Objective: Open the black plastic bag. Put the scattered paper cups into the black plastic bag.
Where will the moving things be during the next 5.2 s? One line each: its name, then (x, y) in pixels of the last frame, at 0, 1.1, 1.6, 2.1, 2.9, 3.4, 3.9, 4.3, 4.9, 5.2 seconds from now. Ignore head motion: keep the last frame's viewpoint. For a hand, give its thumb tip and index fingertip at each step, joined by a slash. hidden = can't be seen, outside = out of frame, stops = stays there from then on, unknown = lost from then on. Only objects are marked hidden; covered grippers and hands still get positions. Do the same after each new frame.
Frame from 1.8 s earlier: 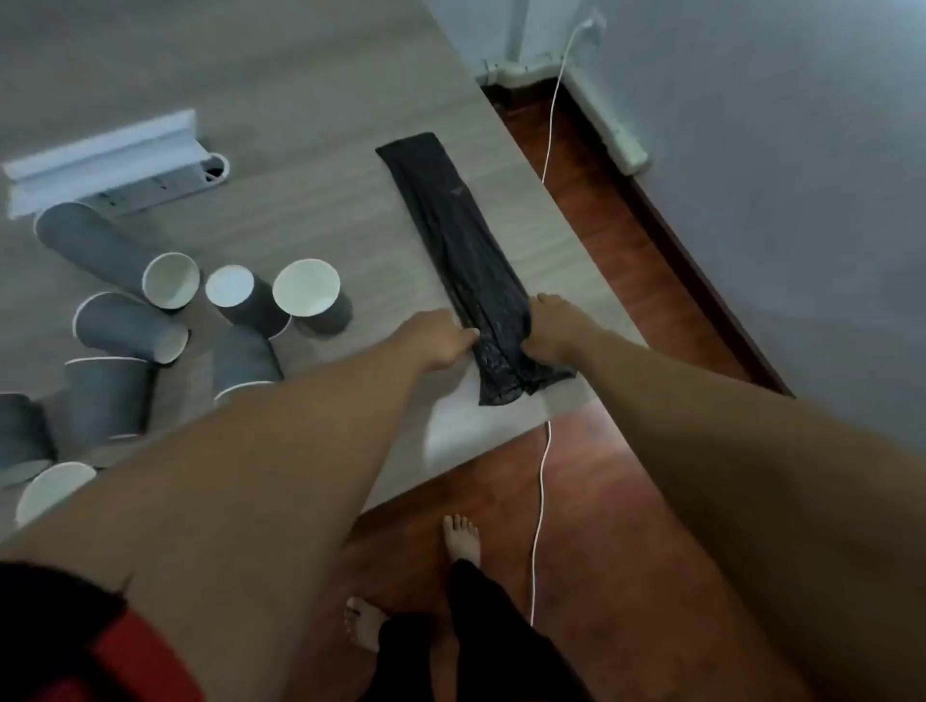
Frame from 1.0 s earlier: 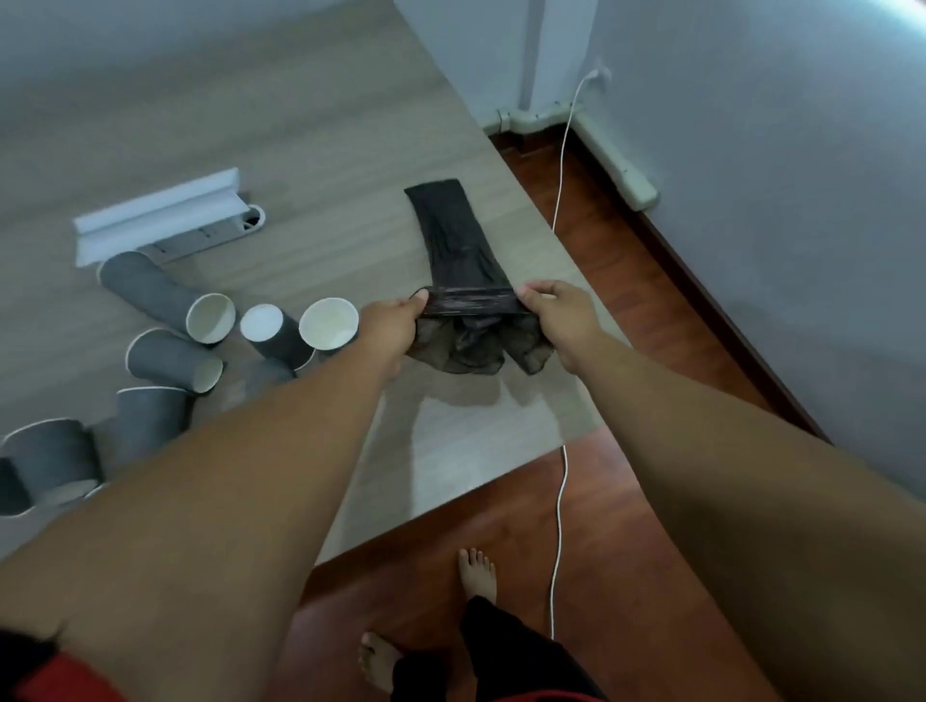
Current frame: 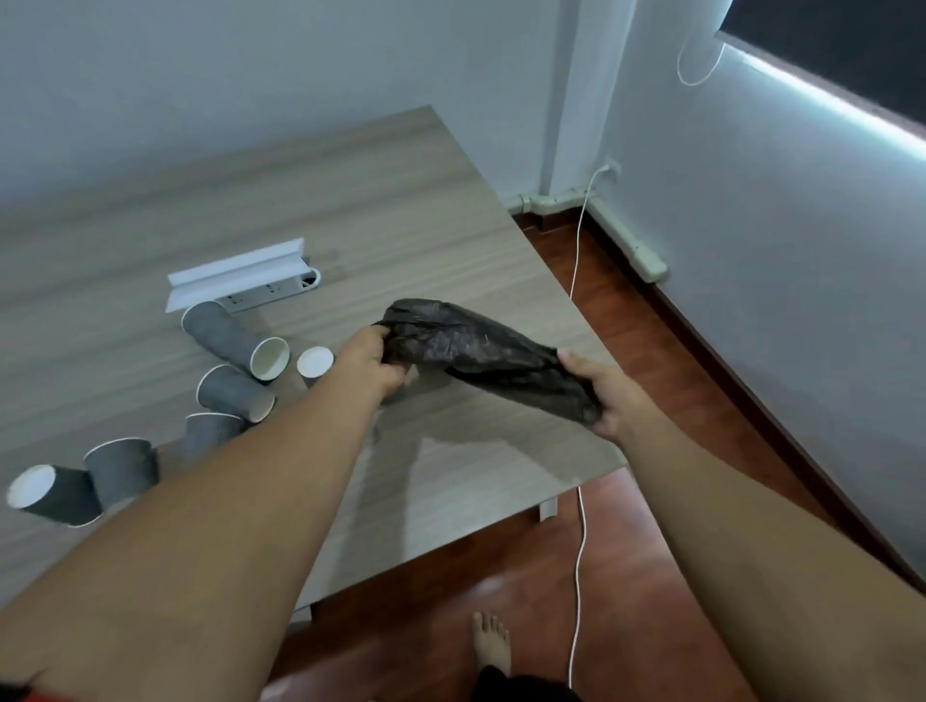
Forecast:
black plastic bag: (485, 355) (530, 383) (533, 386) (520, 415) (461, 434) (369, 476) (351, 490) (352, 494) (342, 505) (325, 506)
gray paper cup: (374, 367) (374, 367) (374, 367) (374, 367) (374, 367) (374, 367) (374, 367) (373, 365) (320, 482) (311, 482)
left hand: (406, 330)/(416, 324) (445, 311)/(465, 321) (413, 326)/(441, 334) (440, 401)/(434, 425) (380, 430)/(390, 438) (242, 462)/(264, 469) (238, 465)/(256, 492) (249, 467)/(269, 495) (239, 463)/(262, 479) (223, 477)/(233, 499)
right hand: (552, 360)/(537, 364) (625, 377)/(620, 380) (633, 361)/(602, 355) (629, 374)/(616, 374) (557, 384)/(542, 403) (444, 414)/(439, 432) (362, 387)/(392, 330) (365, 380)/(389, 342) (337, 491)/(350, 479) (354, 425)/(361, 418)

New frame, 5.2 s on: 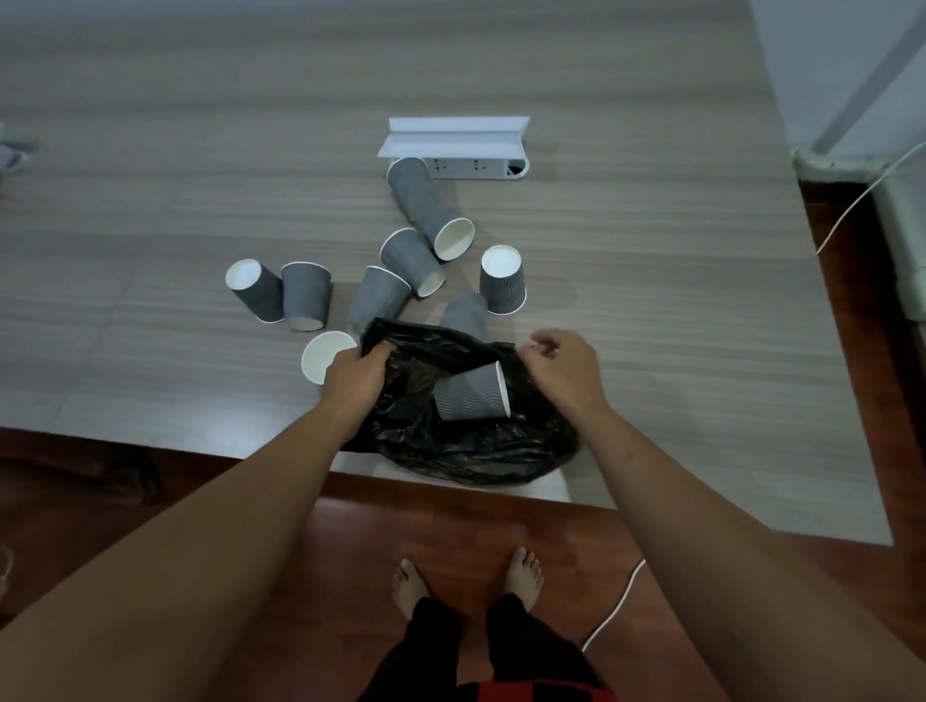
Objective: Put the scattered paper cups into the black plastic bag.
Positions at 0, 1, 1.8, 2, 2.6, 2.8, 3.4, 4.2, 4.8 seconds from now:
black plastic bag: (463, 410) (459, 410) (456, 405) (470, 403) (474, 399) (469, 403) (478, 398) (470, 377) (474, 361)
gray paper cup: (472, 392) (472, 392) (472, 392) (483, 382) (494, 384) (494, 384) (494, 384) (513, 382) (538, 351)
gray paper cup: (502, 279) (472, 359) (413, 401) (417, 405) (432, 402) (432, 402) (432, 402) (447, 404) (469, 381)
gray paper cup: (464, 314) (464, 314) (464, 314) (464, 314) (464, 314) (442, 314) (477, 330) (463, 353) (474, 342)
left hand: (389, 341)/(387, 364) (400, 332)/(404, 352) (381, 338)/(387, 354) (391, 348)/(389, 372) (388, 353)/(380, 375) (382, 356)/(374, 380) (387, 330)/(391, 355) (377, 322)/(389, 334) (362, 347)/(373, 353)
right hand: (518, 345)/(526, 341) (489, 335)/(498, 327) (547, 388)/(564, 375) (600, 371)/(593, 365) (461, 291)/(479, 310) (420, 312)/(463, 319) (471, 351)/(493, 302) (546, 338)/(587, 331) (599, 294)/(596, 319)

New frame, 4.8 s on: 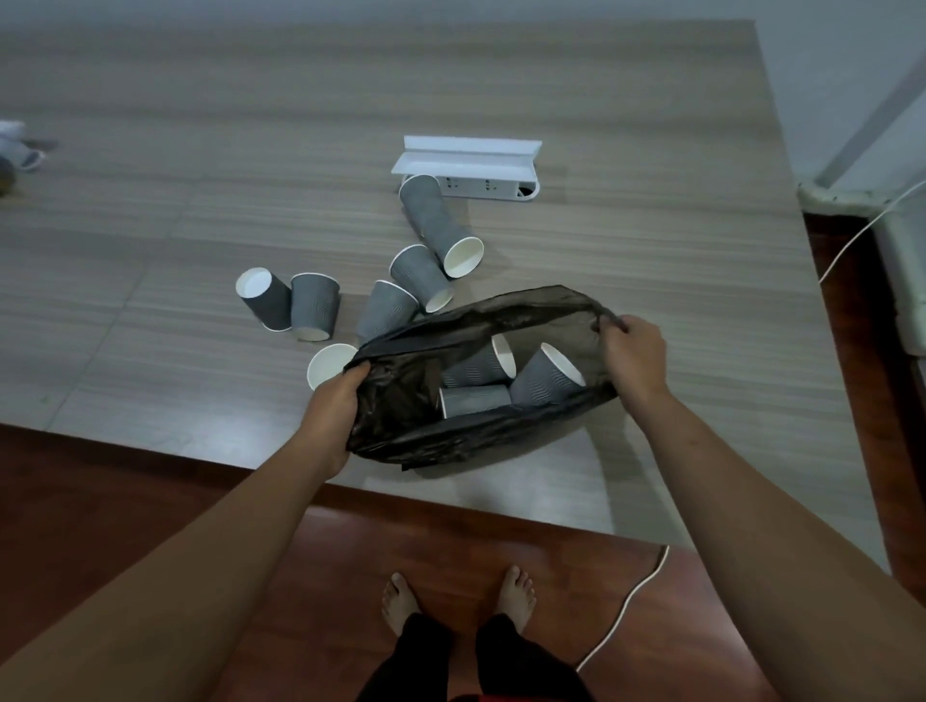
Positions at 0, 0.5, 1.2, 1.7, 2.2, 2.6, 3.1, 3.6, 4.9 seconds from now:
black plastic bag: (480, 381) (454, 394) (409, 420) (407, 422) (406, 405) (380, 378) (352, 377) (351, 372) (353, 362)
gray paper cup: (547, 376) (525, 380) (470, 402) (477, 372) (446, 371) (418, 371) hidden hidden (380, 333)
gray paper cup: (475, 401) (461, 414) (435, 426) (420, 431) (424, 421) (401, 409) (369, 392) (377, 386) hidden
gray paper cup: (480, 362) (458, 379) (426, 398) (402, 406) (385, 390) (371, 377) (351, 359) (359, 353) hidden
gray paper cup: (331, 366) (331, 366) (331, 366) (342, 371) (371, 385) (340, 389) (307, 365) (305, 371) (305, 390)
gray paper cup: (388, 310) (388, 310) (388, 310) (388, 310) (388, 310) (388, 310) (388, 310) (351, 263) (322, 353)
left hand: (369, 362)/(381, 369) (363, 394)/(371, 402) (314, 429)/(319, 441) (318, 420)/(326, 436) (287, 360)/(306, 382) (268, 323)/(281, 327) (267, 321)/(283, 333) (264, 313)/(278, 325) (256, 292)/(280, 302)
right hand: (607, 320)/(602, 344) (557, 333)/(548, 318) (419, 335)/(422, 332) (364, 358)/(380, 354) (402, 369)/(402, 375) (362, 378)/(373, 401) (401, 288)/(406, 278) (373, 248)/(378, 275) (332, 352)/(342, 362)

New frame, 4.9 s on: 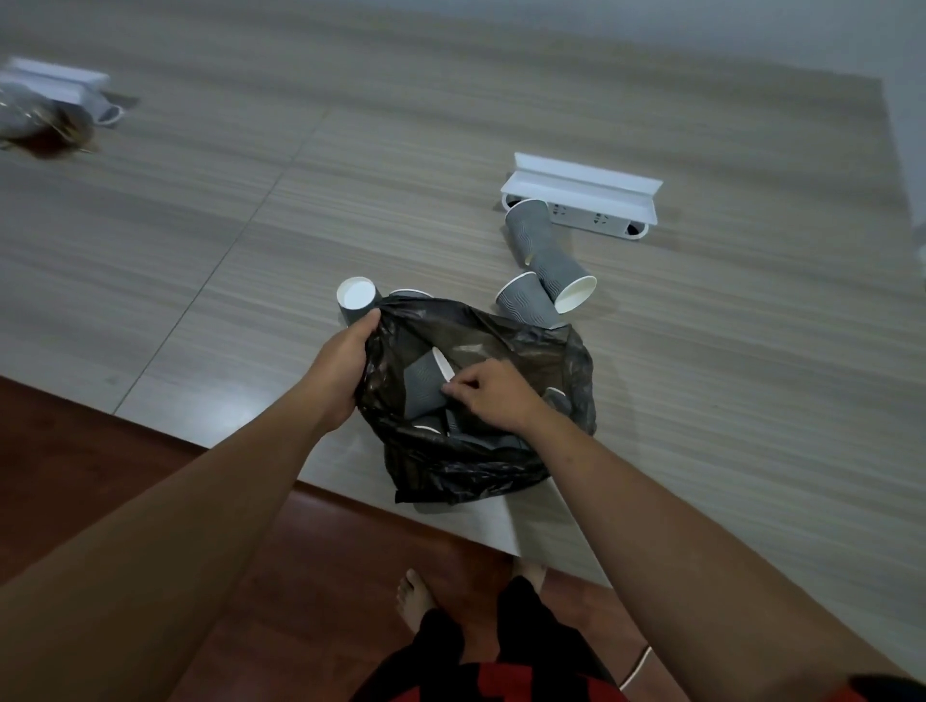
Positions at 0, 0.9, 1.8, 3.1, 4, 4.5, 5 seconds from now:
black plastic bag: (472, 402) (462, 401) (466, 395) (494, 365) (482, 355) (480, 350) (476, 357)
gray paper cup: (556, 402) (539, 410) (536, 419) (571, 393) hidden hidden hidden
gray paper cup: hidden (482, 434) (479, 441) (512, 405) hidden hidden hidden
gray paper cup: hidden (480, 401) (497, 402) (526, 369) (510, 362) (513, 356) hidden
gray paper cup: (425, 430) (423, 422) (423, 421) (448, 387) (459, 379) (463, 380) hidden
gray paper cup: (427, 382) (419, 377) (412, 377) (441, 346) (461, 335) (461, 328) hidden
gray paper cup: (528, 301) (512, 297) (465, 384) (488, 352) (491, 326) stops
gray paper cup: (566, 282) (566, 282) (566, 282) (553, 255) (425, 345) (424, 352) (420, 352)
gray paper cup: (530, 229) (530, 229) (530, 229) (530, 229) (530, 229) (528, 225) (488, 314)
left hand: (381, 315)/(403, 327) (375, 320)/(388, 329) (367, 304)/(388, 315) (396, 283)/(403, 300) (389, 269)/(406, 280) (384, 273)/(405, 281) (377, 269)/(401, 278)
right hand: (443, 385)/(449, 395) (504, 319)/(536, 310) (554, 348)/(556, 363) (550, 254)/(561, 248) (554, 263)/(565, 251) (516, 251)/(547, 238) (494, 343)/(504, 310)

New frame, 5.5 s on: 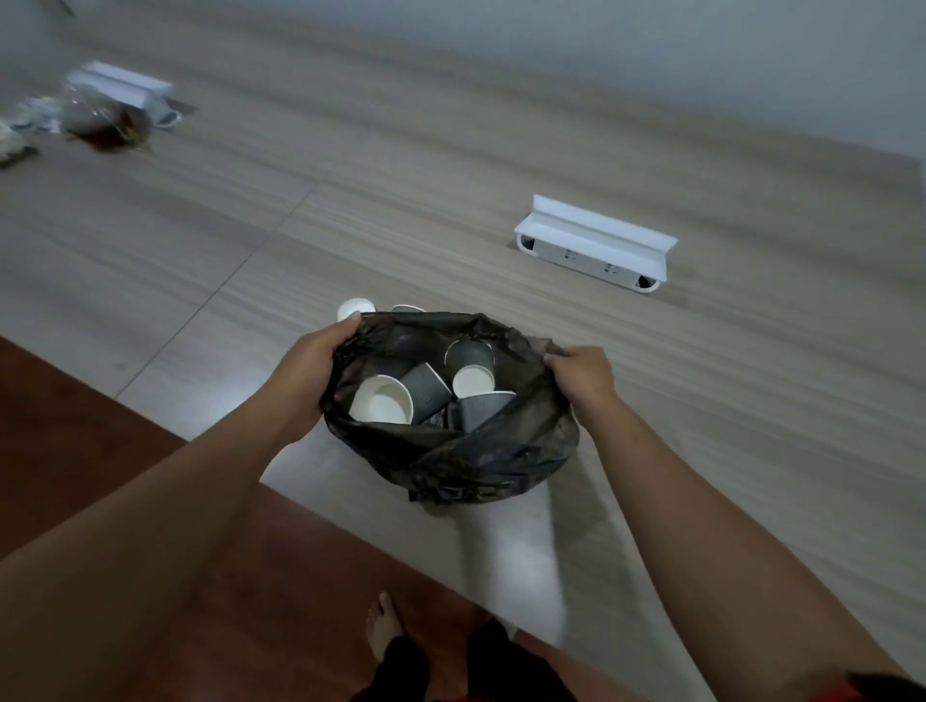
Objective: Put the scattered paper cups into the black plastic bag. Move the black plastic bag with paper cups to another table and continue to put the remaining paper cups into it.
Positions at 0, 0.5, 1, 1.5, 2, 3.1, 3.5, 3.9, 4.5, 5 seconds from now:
black plastic bag: (451, 408) (407, 412) (391, 412) (405, 415) (389, 420) (363, 407) (364, 398) (379, 404) (473, 398) (719, 591)
gray paper cup: (470, 369) (421, 384) (426, 384) (427, 385) hidden (405, 379) (414, 386) (421, 391) (494, 374) hidden
gray paper cup: (383, 401) (304, 402) (316, 396) hidden hidden hidden hidden hidden hidden hidden
gray paper cup: (486, 410) (414, 406) (429, 407) (433, 412) hidden hidden hidden hidden hidden hidden
gray paper cup: (408, 308) (408, 308) (409, 321) (449, 316) (354, 394) (341, 376) hidden hidden hidden hidden
gray paper cup: (356, 310) (356, 310) (356, 310) (356, 310) (356, 310) (397, 300) (343, 389) (363, 396) (437, 368) hidden
left hand: (360, 321)/(386, 332) (269, 319)/(291, 345) (337, 331)/(339, 342) (318, 308)/(333, 329) (310, 310)/(330, 333) (284, 294)/(298, 316) (320, 277)/(336, 304) (324, 287)/(343, 319) (383, 270)/(399, 293) (684, 377)/(686, 415)
right hand: (542, 357)/(545, 373) (560, 386)/(559, 392) (417, 323)/(434, 339) (485, 309)/(482, 323) (366, 367)/(378, 378) (433, 309)/(412, 304) (388, 359)/(390, 388) (467, 371)/(510, 388) (623, 430)/(616, 417) outside

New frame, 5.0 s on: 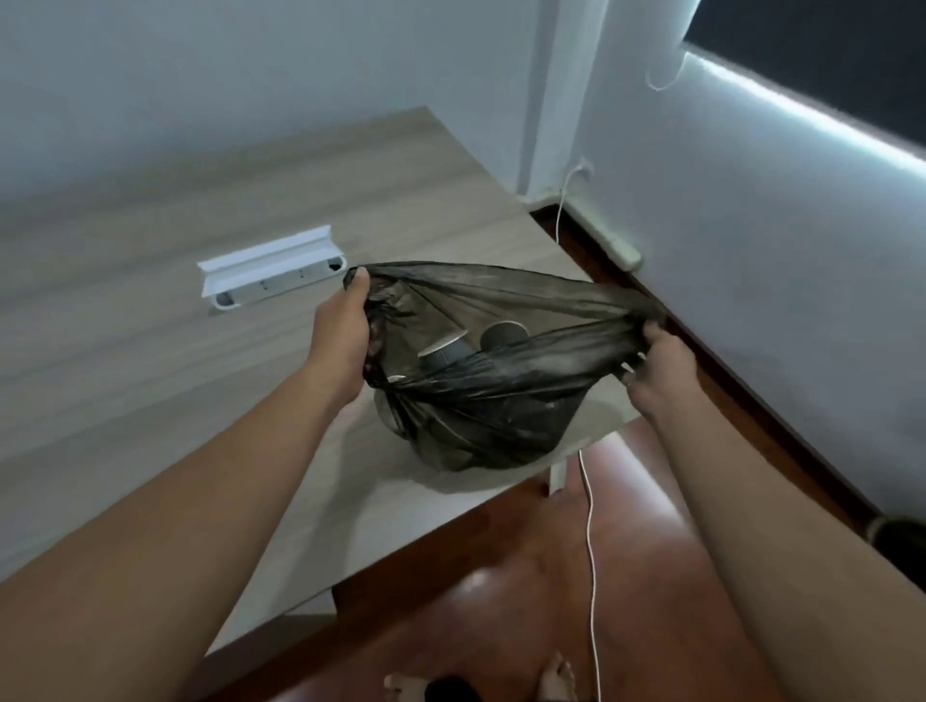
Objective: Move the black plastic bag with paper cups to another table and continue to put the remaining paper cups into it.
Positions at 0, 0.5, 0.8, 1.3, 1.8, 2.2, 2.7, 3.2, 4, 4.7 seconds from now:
black plastic bag: (489, 365) (772, 426) (925, 484) outside outside hidden hidden hidden hidden hidden
left hand: (370, 271)/(395, 293) (720, 275)/(724, 304) (923, 335)/(911, 362) outside outside unknown
right hand: (644, 321)/(631, 317) outside/(869, 411) outside outside unknown

